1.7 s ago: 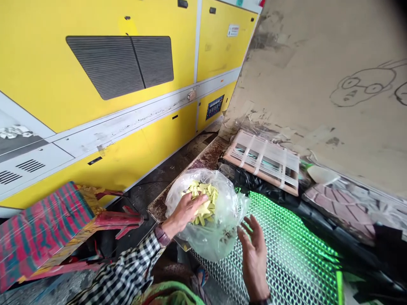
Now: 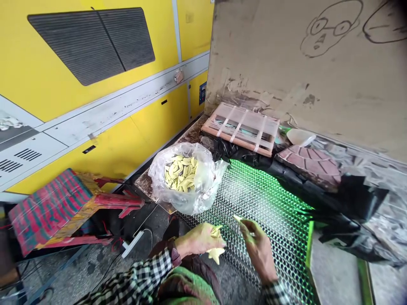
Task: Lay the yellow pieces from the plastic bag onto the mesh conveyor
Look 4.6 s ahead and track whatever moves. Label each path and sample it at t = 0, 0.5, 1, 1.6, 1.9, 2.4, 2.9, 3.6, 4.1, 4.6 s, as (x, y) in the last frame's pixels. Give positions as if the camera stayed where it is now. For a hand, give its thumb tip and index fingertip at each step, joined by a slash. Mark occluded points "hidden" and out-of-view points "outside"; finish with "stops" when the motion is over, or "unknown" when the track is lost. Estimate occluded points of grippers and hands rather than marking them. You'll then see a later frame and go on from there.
handful of yellow pieces: (216, 243) (217, 244) (221, 253) (217, 233) (225, 236) (220, 231) (217, 226) (222, 233) (220, 219) (218, 223)
yellow leaf-shaped piece: (238, 219) (247, 201) (247, 201) hidden hidden hidden hidden hidden hidden hidden
yellow leaf-shaped piece: hidden (247, 233) (260, 193) (260, 193) (260, 193) (260, 193) hidden hidden hidden hidden
yellow leaf-shaped piece: hidden hidden hidden (238, 231) (245, 219) (245, 219) (245, 219) hidden hidden hidden
yellow leaf-shaped piece: hidden hidden hidden hidden hidden (240, 223) (247, 204) (247, 204) hidden hidden
yellow leaf-shaped piece: hidden hidden hidden hidden hidden hidden (230, 230) (245, 205) stops
yellow leaf-shaped piece: hidden hidden hidden hidden hidden hidden hidden (235, 227) (244, 209) (244, 209)
left hand: (226, 246)/(215, 246) (229, 243)/(219, 247) (233, 253)/(222, 252) (229, 226)/(221, 229) (236, 230)/(229, 229) (229, 224)/(224, 225) (228, 218)/(221, 221) (231, 226)/(228, 220) (228, 214)/(225, 213) (228, 216)/(224, 215)
right hand: (240, 225)/(238, 223) (244, 234)/(240, 231) (231, 240)/(228, 242) (244, 241)/(241, 238) (235, 236)/(233, 242) (248, 225)/(249, 229) (236, 230)/(236, 242) (235, 225)/(234, 233) (230, 230)/(230, 242) (239, 222)/(238, 232)

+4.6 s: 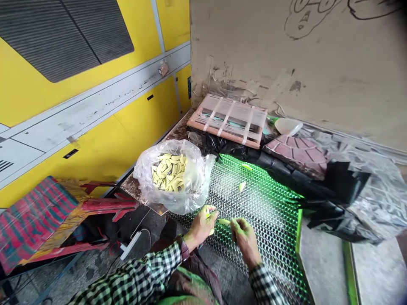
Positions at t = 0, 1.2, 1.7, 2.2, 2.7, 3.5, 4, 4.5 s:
handful of yellow pieces: (210, 220) (210, 231) (208, 222) (216, 218) (210, 216) (217, 222) (213, 222) (210, 220)
yellow leaf-shaped piece: (223, 222) (242, 179) (242, 179) hidden hidden hidden hidden hidden
yellow leaf-shaped piece: hidden hidden (231, 223) (239, 205) (239, 205) hidden hidden hidden
yellow leaf-shaped piece: hidden hidden hidden hidden (230, 226) (239, 195) (239, 195) hidden
yellow leaf-shaped piece: hidden hidden hidden hidden hidden (222, 215) (236, 208) (236, 208)
left hand: (219, 212)/(216, 211) (223, 220)/(217, 230) (210, 207)/(214, 211) (216, 208)/(216, 202) (212, 206)/(211, 201) (221, 213)/(222, 207) (216, 211)/(217, 206) (214, 209)/(216, 205)
right hand: (231, 217)/(231, 227) (228, 220)/(226, 226) (237, 229)/(233, 227) (219, 227)/(218, 226) (236, 234)/(231, 231) (225, 219)/(224, 222) (222, 224)/(222, 223) (233, 221)/(233, 224)

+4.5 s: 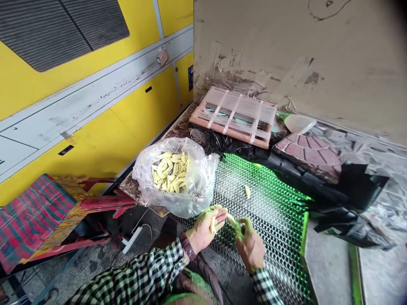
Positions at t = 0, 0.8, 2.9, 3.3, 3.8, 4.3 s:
clear plastic bag of yellow pieces: (174, 176) (174, 176) (173, 178) (177, 174) (183, 187) (176, 185)
yellow leaf-shaped piece: (231, 219) (243, 187) hidden hidden hidden hidden
left hand: (218, 211)/(220, 207) (214, 208)/(217, 207) (158, 190)/(161, 185) (152, 175)/(154, 168) (180, 178)/(190, 170) (178, 165)/(181, 160)
right hand: (238, 224)/(238, 226) (239, 229)/(236, 227) (185, 182)/(193, 174) (189, 168)/(191, 167) (199, 186)/(202, 186) (192, 180)/(197, 178)

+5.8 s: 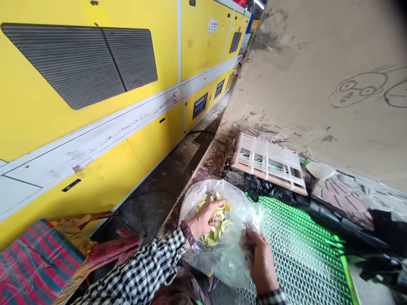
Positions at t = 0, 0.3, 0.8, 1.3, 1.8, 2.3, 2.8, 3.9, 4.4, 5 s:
clear plastic bag of yellow pieces: (221, 230) (222, 229) (215, 220) stops
handful of yellow pieces: (218, 212) (217, 212) (262, 247) (288, 289) (287, 294) (286, 304) outside outside outside outside
yellow leaf-shaped piece: hidden hidden (361, 304) outside outside outside outside hidden hidden hidden
yellow leaf-shaped piece: hidden hidden hidden hidden hidden (292, 271) (303, 251) hidden hidden hidden
yellow leaf-shaped piece: hidden hidden hidden hidden hidden hidden hidden (291, 277) (290, 252) (290, 252)
yellow leaf-shaped piece: hidden hidden hidden hidden hidden hidden hidden hidden (291, 289) (295, 257)
left hand: (226, 201)/(228, 202) (224, 198)/(226, 202) (280, 244)/(277, 245) (302, 284)/(286, 285) (304, 293)/(290, 296) outside/(287, 304) outside outside/(286, 303) outside outside/(280, 286)
right hand: (246, 229)/(245, 226) (249, 230)/(249, 224) (284, 264)/(275, 258) (291, 275)/(286, 278) (304, 302)/(292, 297) (297, 284)/(290, 278) unknown

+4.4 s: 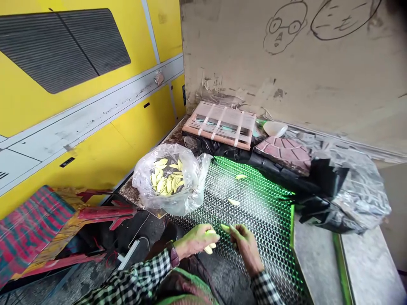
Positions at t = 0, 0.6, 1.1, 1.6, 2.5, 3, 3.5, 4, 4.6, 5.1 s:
handful of yellow pieces: (210, 241) (209, 240) (213, 235) (211, 230) (208, 221) (206, 222) (210, 223) (201, 216) (220, 200) (229, 183)
yellow leaf-shaped piece: (225, 227) (236, 205) (236, 205) (236, 205) hidden hidden hidden hidden hidden hidden
yellow leaf-shaped piece: hidden (222, 229) (231, 210) (231, 210) hidden hidden hidden hidden hidden hidden
yellow leaf-shaped piece: hidden hidden hidden hidden hidden hidden (230, 225) (236, 205) stops
yellow leaf-shaped piece: hidden hidden hidden hidden hidden hidden hidden (214, 218) (228, 206) (254, 180)
left hand: (221, 239)/(215, 240) (220, 236)/(218, 227) (223, 223)/(218, 228) (218, 218)/(216, 223) (214, 219)/(209, 214) (209, 201)/(207, 205) (213, 206)/(210, 208) (205, 203)/(201, 207) (225, 205)/(221, 200) (230, 189)/(233, 186)
right hand: (231, 224)/(233, 235) (229, 225)/(231, 237) (221, 229)/(221, 238) (223, 230)/(223, 238) (211, 231)/(212, 230) (214, 232)/(214, 239) (233, 229)/(233, 232) (215, 229)/(214, 229) (230, 201)/(229, 205) (240, 221)/(239, 224)

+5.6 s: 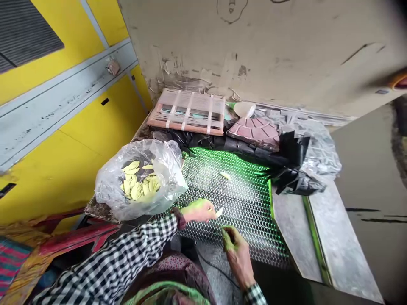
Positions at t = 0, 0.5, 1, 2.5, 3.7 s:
handful of yellow pieces: (205, 194) (199, 219) (201, 221) (191, 229) (196, 225)
yellow leaf-shaped piece: (219, 213) (215, 196) (215, 196) hidden hidden
left hand: (221, 213)/(210, 212) (202, 209)/(204, 203) (205, 212)/(202, 204) (196, 216)/(193, 208) (194, 209)/(198, 205)
right hand: (223, 230)/(221, 232) (211, 229)/(209, 231) unknown

